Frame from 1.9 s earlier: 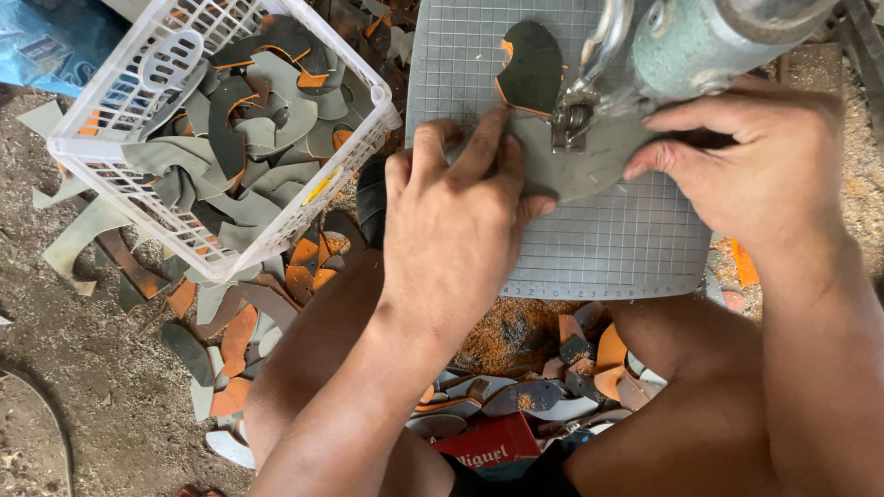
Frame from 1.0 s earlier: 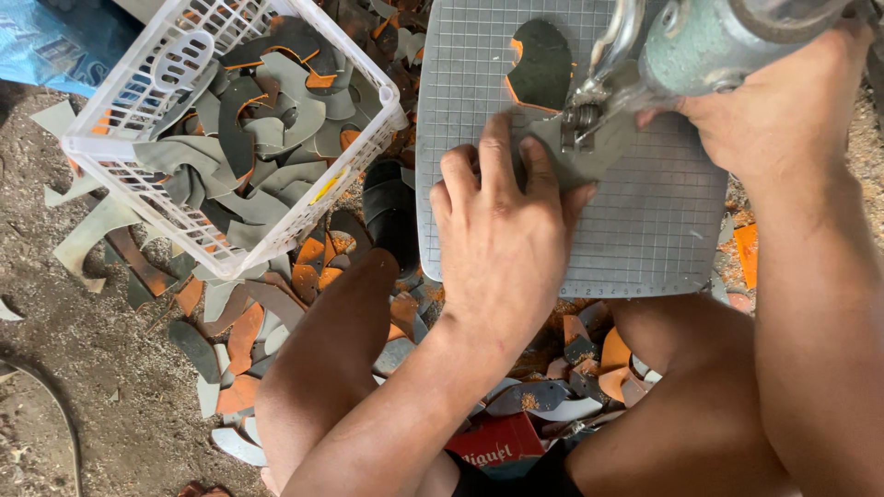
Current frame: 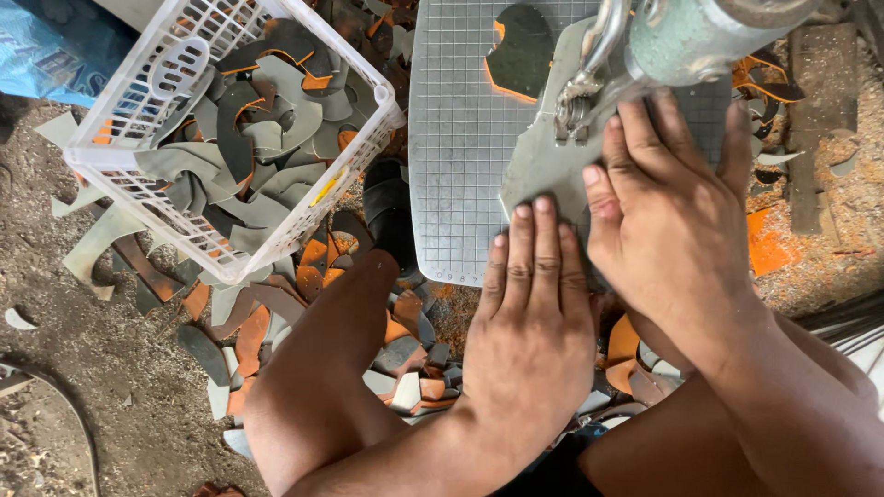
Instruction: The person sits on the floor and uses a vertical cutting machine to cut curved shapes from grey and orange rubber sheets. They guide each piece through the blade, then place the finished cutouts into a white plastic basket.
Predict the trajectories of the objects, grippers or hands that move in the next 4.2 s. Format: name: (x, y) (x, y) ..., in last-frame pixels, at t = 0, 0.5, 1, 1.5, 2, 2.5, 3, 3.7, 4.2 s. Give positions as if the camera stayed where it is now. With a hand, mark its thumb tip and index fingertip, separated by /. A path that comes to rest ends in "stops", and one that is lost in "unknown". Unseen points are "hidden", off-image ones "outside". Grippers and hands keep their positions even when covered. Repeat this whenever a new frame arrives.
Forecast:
grey rubber sheet: (559, 138) (551, 118) (548, 109) (560, 110) (550, 107) (544, 103) (538, 101) (531, 94) (528, 84)
dark green rubber cutout with orange edge: (519, 52) (519, 52) (519, 52) (462, 16) (448, 24) (440, 16) hidden hidden hidden
left hand: (602, 289)/(554, 224) (631, 272)/(572, 205) (687, 265)/(603, 186) (510, 126)/(496, 87) (505, 185)/(512, 101) (478, 99)/(464, 70) (511, 162)/(502, 86) (519, 157)/(490, 84) (515, 145)/(485, 79)
right hand: (593, 176)/(616, 135) (594, 157)/(610, 127) (612, 140)/(605, 128) (547, 225)/(587, 171) (566, 210)/(591, 171) (584, 193)/(603, 159) (585, 186)/(603, 145) (592, 161)/(604, 124) (597, 143)/(615, 117)

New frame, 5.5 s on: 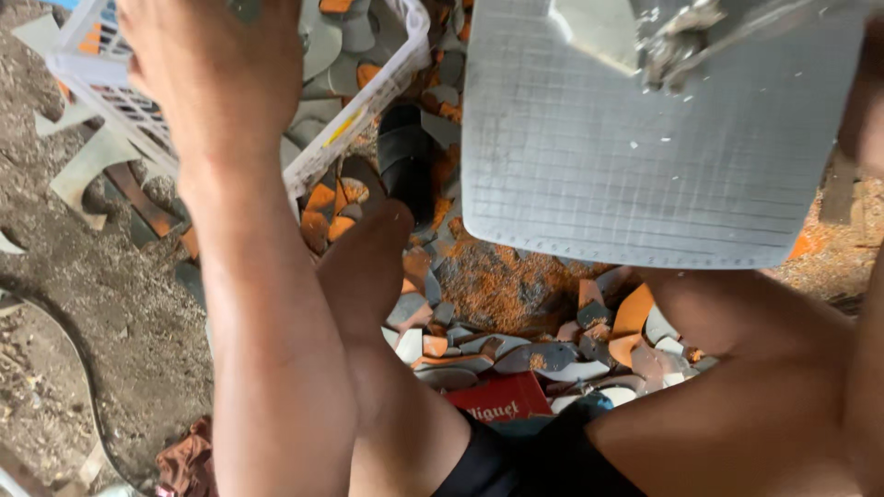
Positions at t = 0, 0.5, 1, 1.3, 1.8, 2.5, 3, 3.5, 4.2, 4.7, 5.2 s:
brown-orange rubber sheet: hidden hidden (526, 274) (545, 289) (766, 200) (632, 130) (644, 113) (654, 112) (658, 102) (657, 95) (635, 117)
curved grey rubber scrap: hidden hidden (532, 300) (489, 304) (562, 330) stops
right hand: (692, 99)/(685, 82) (515, 346)/(507, 330) (545, 289)/(542, 270) (569, 292)/(563, 269) (791, 243)/(802, 217) (702, 193)/(698, 161) (704, 175)/(722, 141) (750, 112)/(758, 95) (768, 47)/outside (769, 1)/outside (651, 174)/(683, 119)

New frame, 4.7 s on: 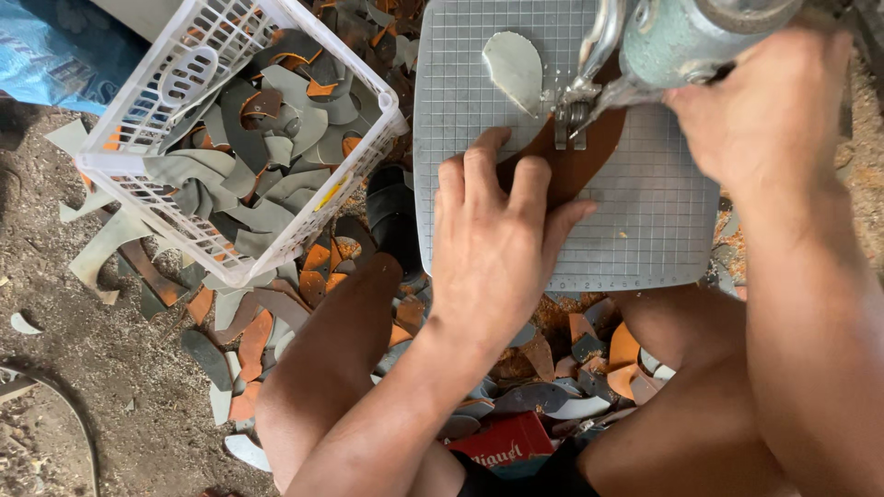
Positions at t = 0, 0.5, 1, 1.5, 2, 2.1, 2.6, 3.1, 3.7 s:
brown-orange rubber sheet: (573, 152) (556, 170) (565, 136) (555, 116) (551, 108) (554, 108) (559, 125) (546, 118) (545, 109)
left hand: (588, 210)/(540, 171) (551, 307)/(520, 230) (592, 286)/(566, 222) (625, 265)/(601, 198) (616, 239)/(618, 170) (609, 269)/(606, 187) (491, 160)/(497, 90) (493, 204)/(513, 124) (534, 200)/(522, 120)
right hand: (649, 77)/(679, 47) (579, 214)/(600, 168) (598, 177)/(606, 139) (609, 149)/(609, 133) (615, 133)/(610, 120) (620, 130)/(620, 115) (551, 243)/(594, 193) (570, 214)/(591, 180) (597, 224)/(590, 180)

